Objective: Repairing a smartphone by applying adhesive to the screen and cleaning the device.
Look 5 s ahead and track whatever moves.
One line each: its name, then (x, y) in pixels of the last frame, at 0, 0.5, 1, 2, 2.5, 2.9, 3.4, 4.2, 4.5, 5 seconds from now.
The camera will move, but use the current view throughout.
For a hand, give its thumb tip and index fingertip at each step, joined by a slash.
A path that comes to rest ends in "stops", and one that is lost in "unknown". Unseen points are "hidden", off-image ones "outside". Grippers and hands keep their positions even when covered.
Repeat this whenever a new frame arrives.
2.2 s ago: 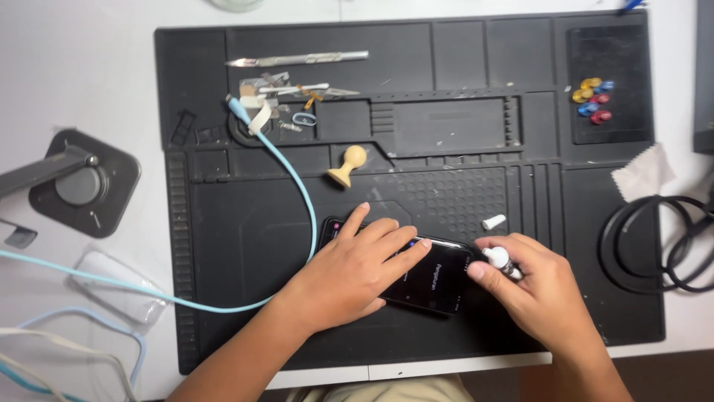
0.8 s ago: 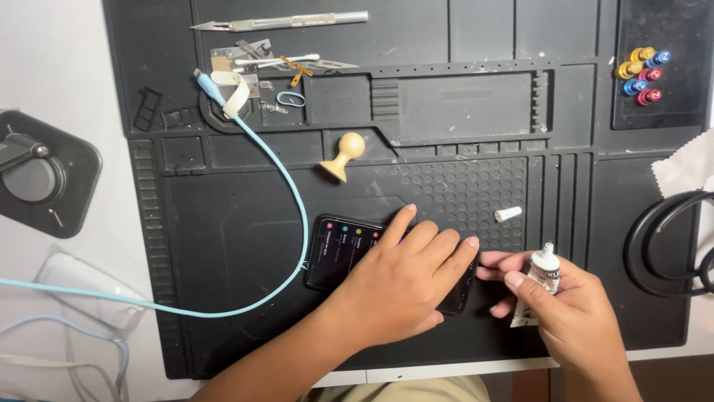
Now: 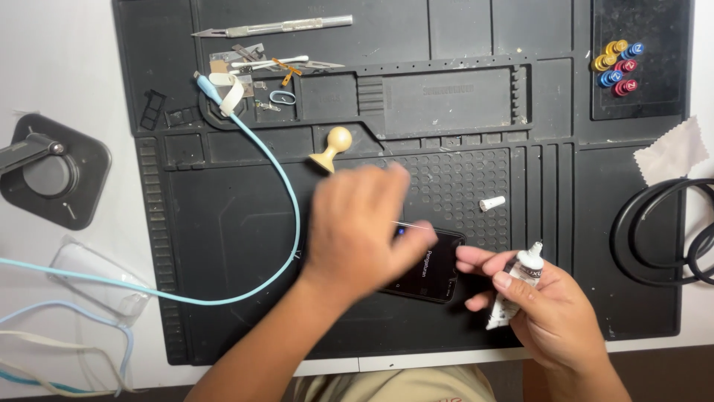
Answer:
black smartphone: (388, 257) (388, 257) (388, 254) (393, 259) (394, 267) (390, 264) (387, 283) (383, 268) (383, 265) (378, 268)
cream suction cup with ball handle: (332, 148) (407, 225) (440, 262) (425, 267) (423, 270) (420, 267) (416, 287) (416, 275) stops
adhesive tube with white nozzle: (518, 284) (524, 283) (518, 286) (514, 281) (512, 252) (496, 253) (500, 264) (501, 246) (494, 248) (365, 213)
left hand: (424, 231)/(401, 167) (433, 254)/(419, 238) (448, 271)/(432, 251) (396, 302)/(412, 219) (368, 297)/(378, 215) (363, 294)/(376, 219) (399, 303)/(416, 245) (401, 315)/(414, 239) (406, 312)/(410, 248) (406, 309)/(406, 258)
right hand: (504, 273)/(488, 269) (502, 276)/(491, 266) (500, 278)/(488, 270) (497, 279)/(485, 273) (488, 256)/(479, 243) (466, 263)/(460, 247) (469, 276)/(465, 260) (468, 256)/(464, 239) (469, 249)/(471, 235) (365, 217)/(362, 205)

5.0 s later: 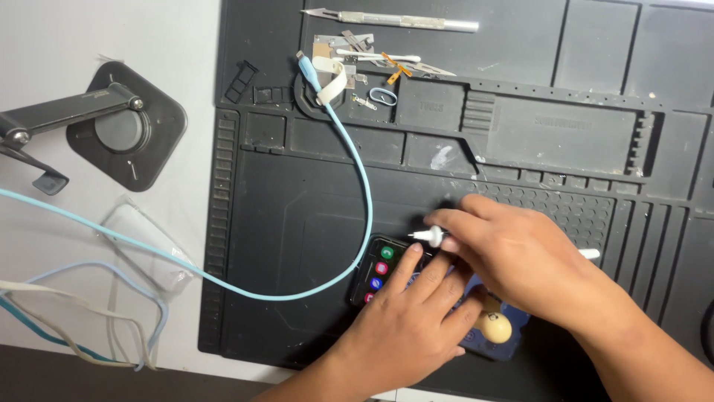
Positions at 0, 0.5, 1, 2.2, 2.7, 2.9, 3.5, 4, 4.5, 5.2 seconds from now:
adhesive tube with white nozzle: (442, 238) (414, 235) (409, 235) (408, 238) (409, 240) (412, 240) (421, 243) (428, 248) (437, 253) (453, 257)
left hand: (462, 351)/(479, 297) (472, 324)/(482, 291) (475, 321)/(484, 289) (470, 340)/(483, 297) (468, 342)/(480, 295) (473, 335)/(481, 295) (475, 330)/(483, 296) (473, 325)/(478, 297) (471, 324)/(479, 296) (469, 331)/(477, 297)
right hand: (442, 243)/(439, 227) (409, 241)/(438, 233) (404, 245)/(437, 239) (402, 251)/(437, 247) (405, 252)/(443, 250) (408, 251)/(448, 251) (419, 253)/(454, 255) (426, 261)/(461, 263) (436, 265)/(469, 268) (450, 270)/(485, 272)

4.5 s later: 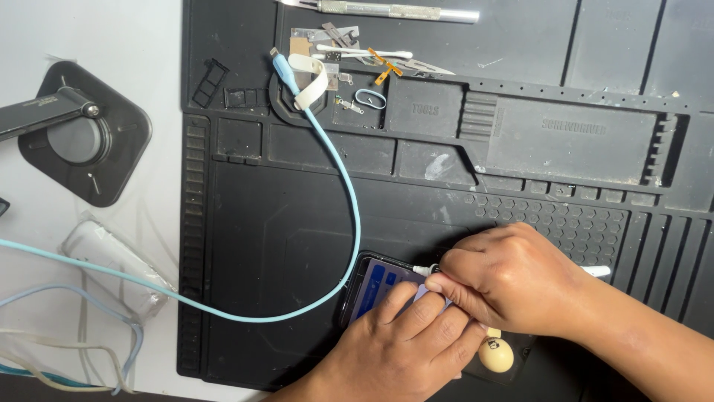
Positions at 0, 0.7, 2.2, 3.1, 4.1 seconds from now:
adhesive tube with white nozzle: (434, 269) (450, 273) (477, 281) (474, 282) (486, 287)
left hand: (470, 346)/(479, 316) (468, 352)/(477, 317) (450, 367)/(470, 317) (446, 373)/(471, 319) (444, 376)/(470, 320)
right hand: (432, 283)/(468, 285) (447, 288)/(485, 289) (474, 295)/(508, 298) (472, 294)/(504, 293) (485, 298)/(516, 296)

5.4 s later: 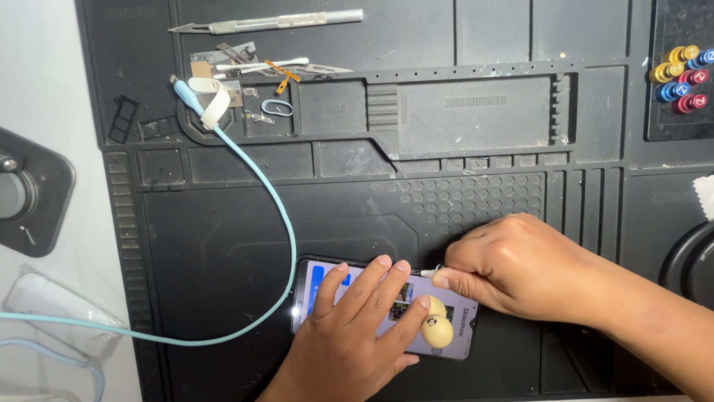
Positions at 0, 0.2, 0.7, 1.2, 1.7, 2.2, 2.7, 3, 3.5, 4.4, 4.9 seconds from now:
black smartphone: (386, 307) (385, 307) (384, 306) (382, 306) (382, 304) (380, 303) (377, 301) (376, 299) (373, 296) (370, 299) (378, 298)
adhesive tube with white nozzle: (438, 271) (439, 270) (444, 271) (453, 271) (465, 273) (479, 274) (488, 275) (488, 276) (487, 284) (492, 317) (493, 320)
left hand: (412, 368)/(425, 304) (412, 367)/(424, 304) (412, 367)/(424, 304) (409, 367)/(421, 303) (408, 365)/(421, 300) (406, 363)/(419, 299) (405, 358)/(414, 298) (406, 355)/(412, 296) (402, 354)/(409, 291) (396, 349)/(402, 274) (397, 350)/(432, 294)
right hand: (439, 281)/(463, 273) (440, 282)/(463, 274) (446, 282)/(466, 273) (451, 286)/(478, 278) (466, 287)/(500, 282) (478, 291)/(521, 286) (486, 290)/(524, 287) (488, 292)/(526, 292) (478, 294)/(516, 309) (492, 314)/(501, 336) (488, 316)/(493, 331)

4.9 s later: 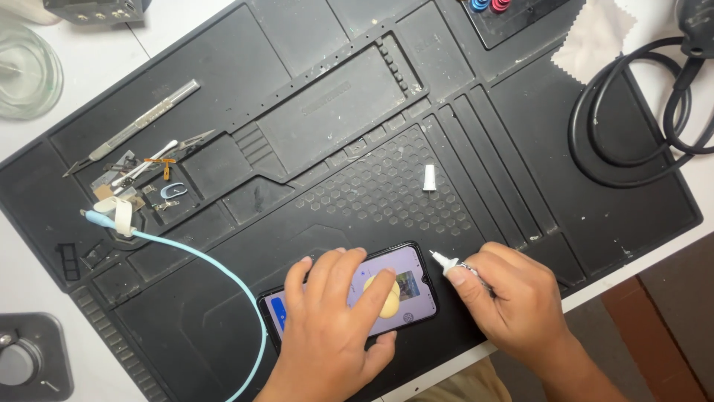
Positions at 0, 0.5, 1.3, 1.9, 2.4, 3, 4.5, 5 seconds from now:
adhesive tube with white nozzle: (460, 269) (442, 267) (432, 264) (433, 268) (434, 275) (444, 285) (445, 303) (446, 311)
left hand: (390, 336)/(388, 276) (386, 337)/(383, 290) (386, 336)/(378, 291) (384, 334)/(376, 290) stops
right hand: (452, 269)/(466, 279) (441, 269)/(454, 279) (432, 266)/(453, 284) (432, 271)/(457, 295) (437, 278)/(461, 303) (447, 286)/(462, 300) (447, 307)/(470, 327) (446, 317)/(470, 338)

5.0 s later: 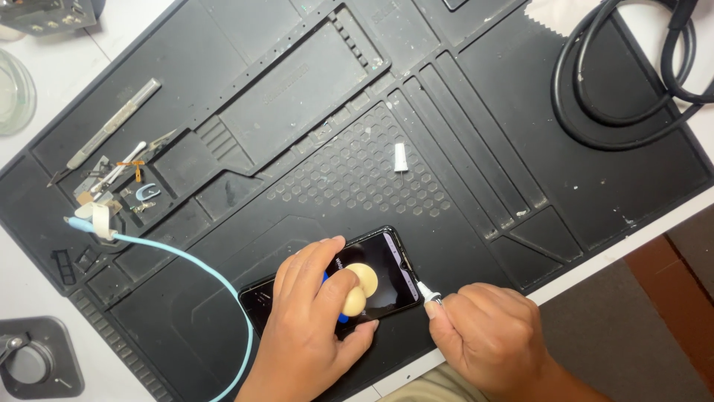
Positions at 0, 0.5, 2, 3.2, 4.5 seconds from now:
black smartphone: (330, 289) (328, 290) (346, 330) (289, 307) (285, 305)
cream suction cup with ball handle: (356, 290) (355, 288) (360, 304) (272, 279) (268, 279)
adhesive tube with white nozzle: (432, 297) (432, 304) (471, 322) (358, 255) (319, 231)
left hand: (371, 324)/(355, 274) (371, 321)/(353, 274) (395, 332)/(347, 292) (294, 276)/(258, 279) (287, 274)/(255, 276)
right hand: (432, 303)/(458, 325) (432, 309)/(458, 336) (455, 326)/(458, 316) (359, 267)/(338, 248) (316, 235)/(338, 256)

